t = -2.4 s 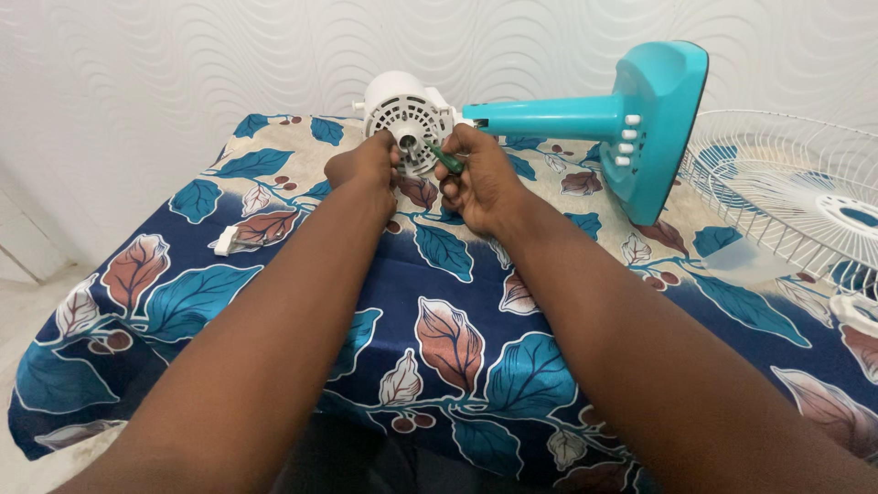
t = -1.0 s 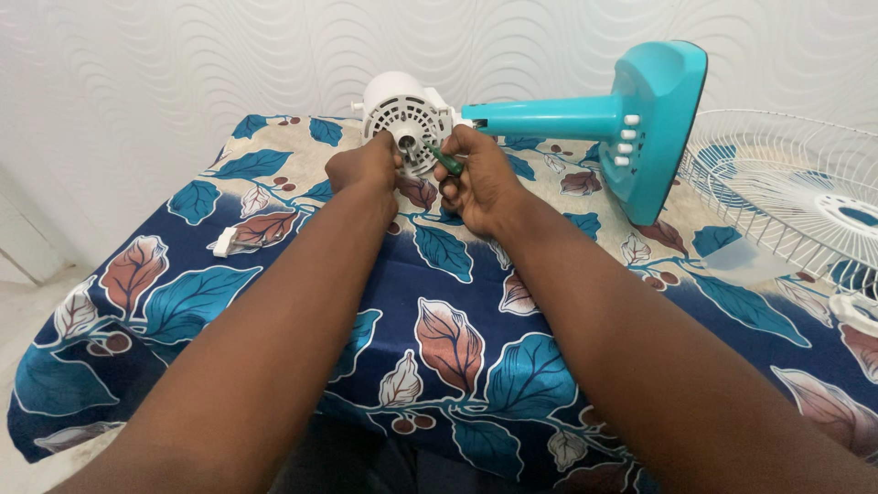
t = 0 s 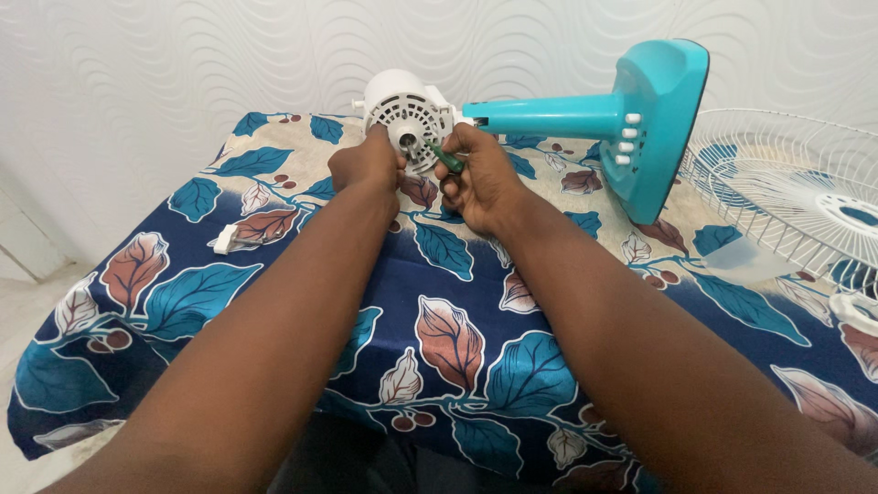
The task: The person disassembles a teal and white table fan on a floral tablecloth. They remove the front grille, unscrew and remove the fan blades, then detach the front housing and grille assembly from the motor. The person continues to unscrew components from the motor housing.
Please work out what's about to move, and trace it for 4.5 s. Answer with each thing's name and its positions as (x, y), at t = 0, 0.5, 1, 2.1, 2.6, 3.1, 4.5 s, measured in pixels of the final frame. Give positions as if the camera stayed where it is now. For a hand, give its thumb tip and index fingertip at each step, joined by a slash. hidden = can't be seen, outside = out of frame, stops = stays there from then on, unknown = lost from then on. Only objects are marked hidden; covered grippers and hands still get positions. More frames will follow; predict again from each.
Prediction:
left hand: (381, 133)/(396, 155) (385, 135)/(395, 159) (379, 128)/(397, 153) (377, 128)/(396, 156) (388, 131)/(398, 157) (375, 114)/(382, 146) (303, 237)/(292, 234)

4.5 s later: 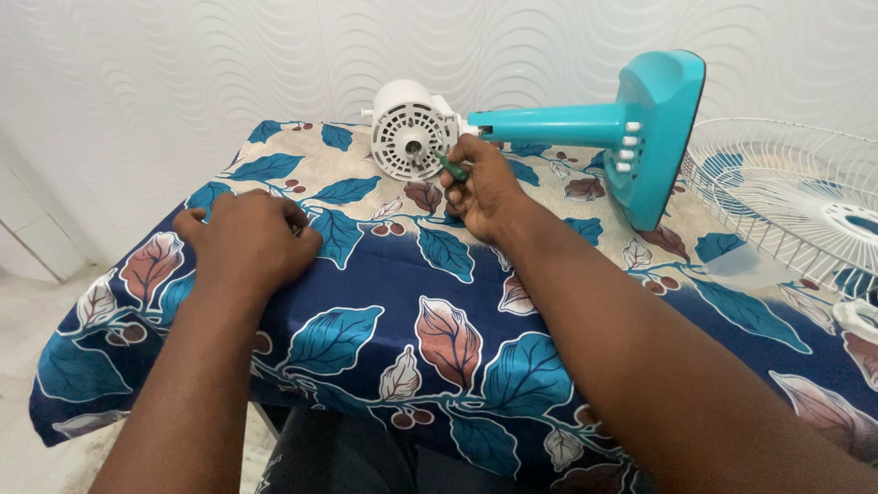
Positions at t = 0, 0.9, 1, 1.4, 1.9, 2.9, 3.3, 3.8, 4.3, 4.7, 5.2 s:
green-handled screwdriver: (450, 166) (450, 169) (450, 169) (443, 156) (437, 157) (427, 153) (426, 150) (428, 162) (425, 157) stops
left hand: (311, 238)/(301, 235) (274, 225)/(276, 228) (271, 226)/(275, 231) (360, 165)/(355, 162) (421, 130)/(422, 148) (414, 125)/(411, 141) (413, 125)/(410, 142) (420, 120)/(430, 143) (419, 118)/(422, 141) (413, 120)/(414, 140) (414, 121)/(412, 139)
right hand: (453, 153)/(454, 159) (453, 153)/(454, 163) (453, 153)/(454, 162) (446, 147)/(449, 149) (441, 143)/(439, 144) (431, 138)/(428, 144) (430, 141)/(418, 148) (425, 144)/(429, 142) (422, 137)/(424, 146) (424, 137)/(424, 142) (421, 141)/(427, 137)

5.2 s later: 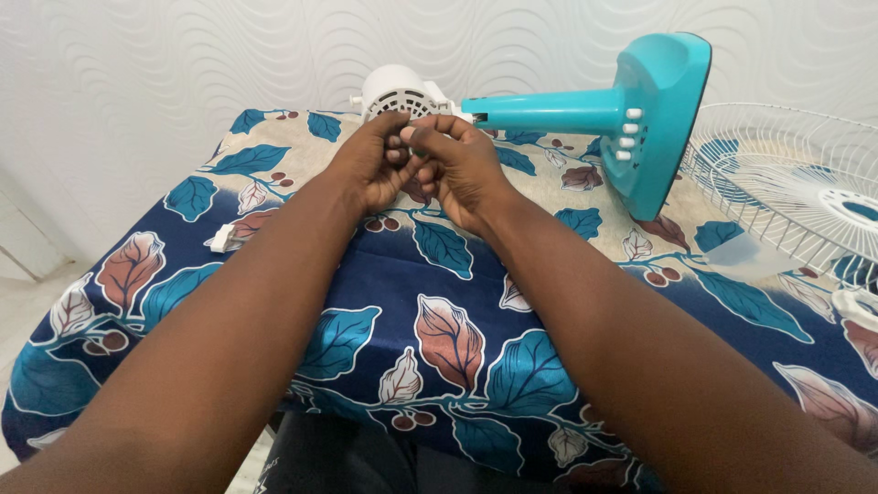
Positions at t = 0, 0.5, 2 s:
left hand: (403, 113)/(401, 131) (403, 114)/(396, 133) (414, 145)/(420, 159)

